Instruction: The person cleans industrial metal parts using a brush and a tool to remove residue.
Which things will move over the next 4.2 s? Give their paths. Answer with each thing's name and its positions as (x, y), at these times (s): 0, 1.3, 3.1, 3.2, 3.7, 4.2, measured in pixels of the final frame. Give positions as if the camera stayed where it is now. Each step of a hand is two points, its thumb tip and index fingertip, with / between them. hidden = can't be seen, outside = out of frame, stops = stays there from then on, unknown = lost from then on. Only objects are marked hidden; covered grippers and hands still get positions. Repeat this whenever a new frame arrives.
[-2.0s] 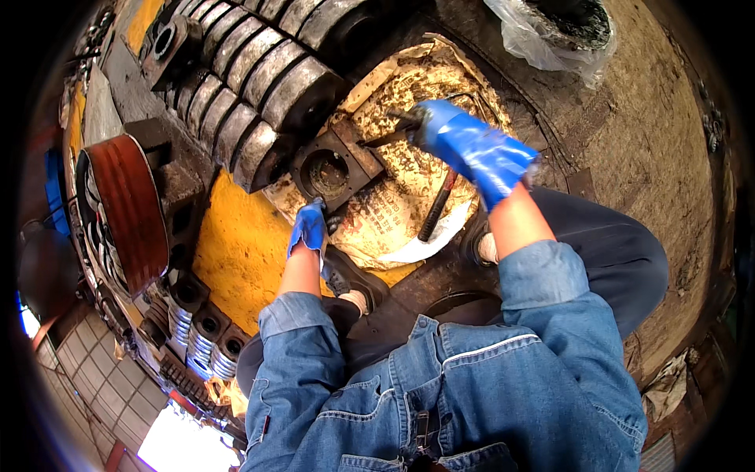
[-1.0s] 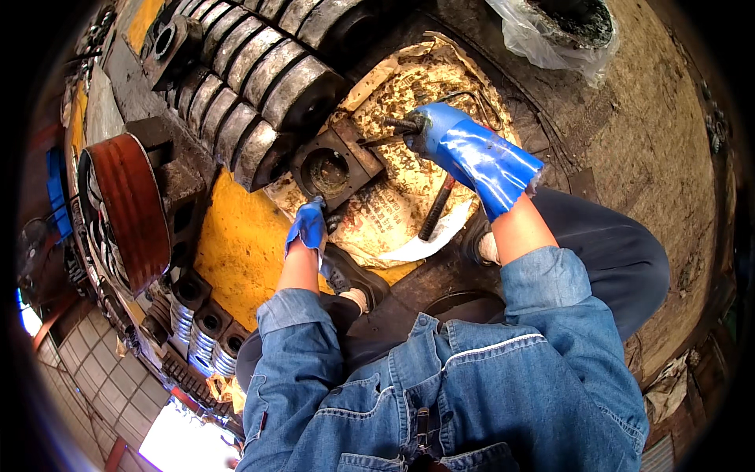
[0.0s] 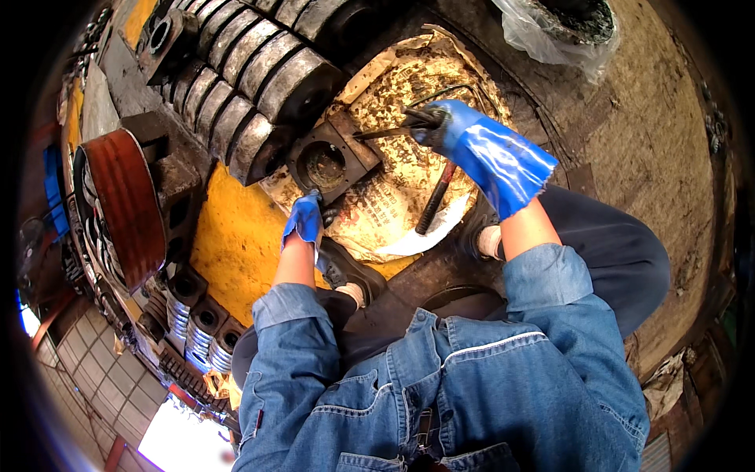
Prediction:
flat metal scraper tool: (389, 132) (382, 121) outside (559, 9) (492, 70) (348, 151)
left hand: (315, 189)/(327, 194) (312, 191)/(325, 193) (256, 197)/(262, 193) (239, 218)/(250, 203) (196, 251)/(213, 242) (181, 231)/(182, 219)
right hand: (416, 135)/(421, 134) (398, 122)/(407, 122) outside (571, 28)/(555, 25) (524, 91)/(503, 97) (362, 147)/(375, 138)

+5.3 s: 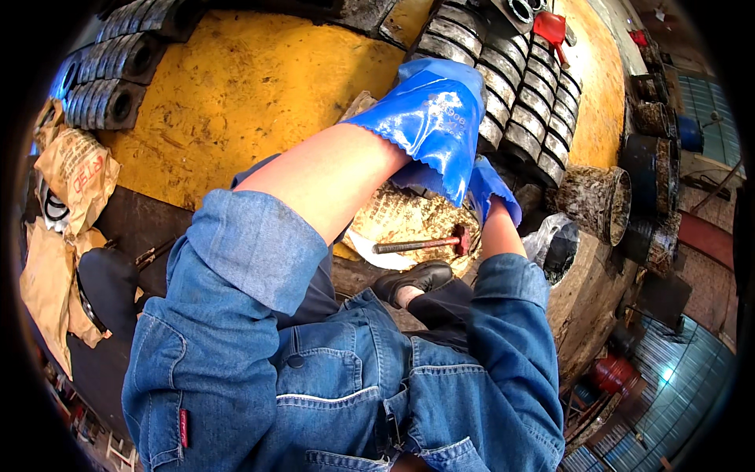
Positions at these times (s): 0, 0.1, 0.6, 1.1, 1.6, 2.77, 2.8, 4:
flat metal scraper tool: hidden hidden (466, 189) (569, 265) hidden (435, 152) (435, 152) (443, 163)
left hand: (452, 107)/(457, 98) (451, 108)/(457, 101) (452, 109)/(446, 97) (459, 120)/(451, 96) (439, 121)/(431, 110) (433, 108)/(420, 92) stops
right hand: (459, 169)/(464, 169) (459, 170)/(465, 171) (493, 188)/(491, 191) (578, 273)/(573, 271) (521, 247)/(520, 252) (456, 167)/(451, 160) (458, 167)/(453, 161) (451, 170)/(450, 166)

